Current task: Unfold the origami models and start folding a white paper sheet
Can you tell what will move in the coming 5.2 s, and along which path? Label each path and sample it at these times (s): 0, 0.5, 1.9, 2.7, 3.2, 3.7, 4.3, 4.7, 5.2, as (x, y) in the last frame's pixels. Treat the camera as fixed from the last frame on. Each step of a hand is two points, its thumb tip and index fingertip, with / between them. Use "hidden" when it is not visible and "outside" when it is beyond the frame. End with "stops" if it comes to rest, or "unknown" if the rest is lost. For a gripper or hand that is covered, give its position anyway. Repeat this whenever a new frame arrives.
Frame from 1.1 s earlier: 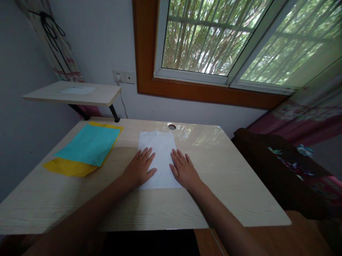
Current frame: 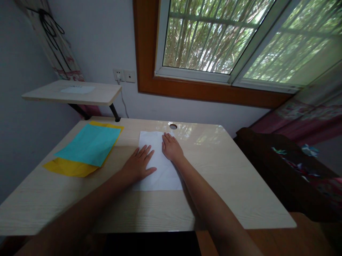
white paper sheet: (159, 159) (159, 159) (159, 159) (159, 159) (158, 162) (157, 168) stops
left hand: (155, 169)/(154, 152) (160, 145)/(158, 136) (143, 150)/(141, 140) unknown
right hand: (163, 143)/(163, 135) (164, 143)/(163, 135) (156, 149)/(154, 140) (167, 146)/(169, 137) (171, 151)/(174, 142) (168, 154)/(170, 144) unknown

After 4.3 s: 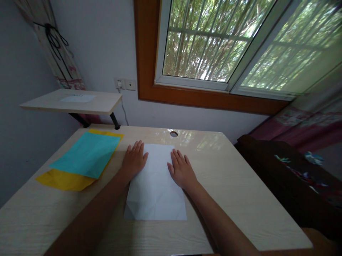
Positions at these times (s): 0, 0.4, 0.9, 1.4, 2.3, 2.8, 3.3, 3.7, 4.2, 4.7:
left hand: (147, 154)/(145, 144) (144, 154)/(142, 144) (142, 154)/(140, 144) (167, 177)/(168, 163) (147, 177)/(147, 162) (136, 177)/(135, 161) (128, 173)/(132, 162) (130, 174)/(135, 164) (131, 174)/(137, 168) (131, 174)/(138, 169)

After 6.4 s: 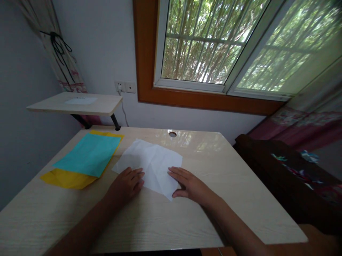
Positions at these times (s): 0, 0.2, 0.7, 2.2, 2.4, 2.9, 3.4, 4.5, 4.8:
white paper sheet: (151, 166) (151, 167) (151, 165) (163, 155) (161, 156) (161, 155) (160, 155) (158, 156) (158, 152)
left hand: (141, 182)/(145, 175) (144, 189)/(148, 177) (143, 182)/(146, 178) (124, 155)/(126, 154) (125, 150)/(135, 156) (138, 151)/(139, 151) (135, 151)/(134, 152) (135, 151)/(132, 154) (133, 149)/(130, 154)
right hand: (174, 198)/(169, 173) (177, 202)/(169, 172) (178, 205)/(169, 171) (186, 159)/(184, 154) (185, 160)/(183, 155) (186, 158)/(182, 153) (189, 158)/(184, 152) (185, 155)/(183, 150) (185, 155)/(184, 150)

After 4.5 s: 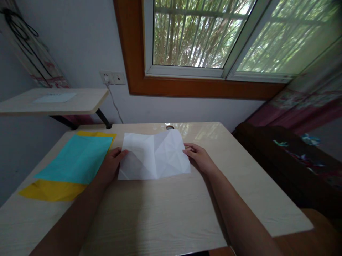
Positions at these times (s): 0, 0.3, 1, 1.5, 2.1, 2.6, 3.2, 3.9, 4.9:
white paper sheet: (155, 155) (154, 150) (155, 151) (156, 160) (158, 161) (156, 156) (153, 146) (143, 153) (149, 154)
left hand: (128, 152)/(126, 156) (126, 150)/(123, 155) (126, 151)/(126, 149) (125, 154)/(127, 152) (130, 153)/(128, 149) (125, 151)/(123, 149) (134, 159)/(136, 153) (138, 163)/(145, 160) (144, 164)/(149, 161)
right hand: (184, 151)/(182, 145) (185, 151)/(183, 145) (186, 150)/(186, 148) (188, 150)/(187, 149) (194, 144)/(190, 137) (187, 147)/(189, 142) (185, 152)/(183, 153) (176, 157)/(176, 157) (169, 159)/(163, 155)

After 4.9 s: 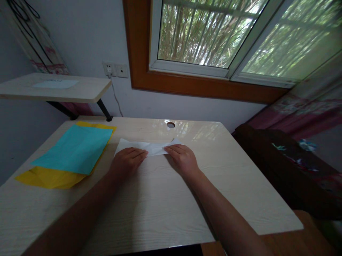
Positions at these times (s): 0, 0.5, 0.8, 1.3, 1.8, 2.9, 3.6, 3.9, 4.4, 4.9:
white paper sheet: (149, 148) (156, 146) (158, 151) (158, 155) (163, 150) (161, 165) (153, 179) (150, 178) (144, 149) (147, 148)
left hand: (143, 157)/(149, 154) (132, 150)/(135, 147) (130, 147)/(130, 146) (129, 143)/(128, 146) (122, 139)/(123, 141) (135, 167)/(142, 161) (143, 181)/(153, 165) (148, 174)/(153, 164) (141, 151)/(138, 141) (144, 154)/(141, 142)
right hand: (168, 154)/(163, 150) (184, 147)/(180, 146) (188, 143)/(185, 144) (190, 140)/(188, 143) (195, 138)/(193, 144) (189, 141)/(187, 143) (177, 144)/(176, 140) (179, 143)/(178, 137) (174, 147)/(176, 135) (158, 155)/(157, 153)

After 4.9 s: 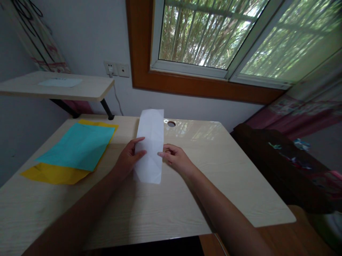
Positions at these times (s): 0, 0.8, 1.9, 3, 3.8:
white paper sheet: (150, 146) (156, 137) (147, 150) (150, 155) (156, 150)
left hand: (147, 151)/(144, 139) (140, 149)/(143, 145) (137, 143)/(130, 133) (143, 148)/(144, 146) (138, 143)/(139, 140)
right hand: (161, 152)/(159, 150) (162, 152)/(160, 152) (157, 159)/(157, 144) (160, 154)/(163, 142) (170, 143)/(170, 139)

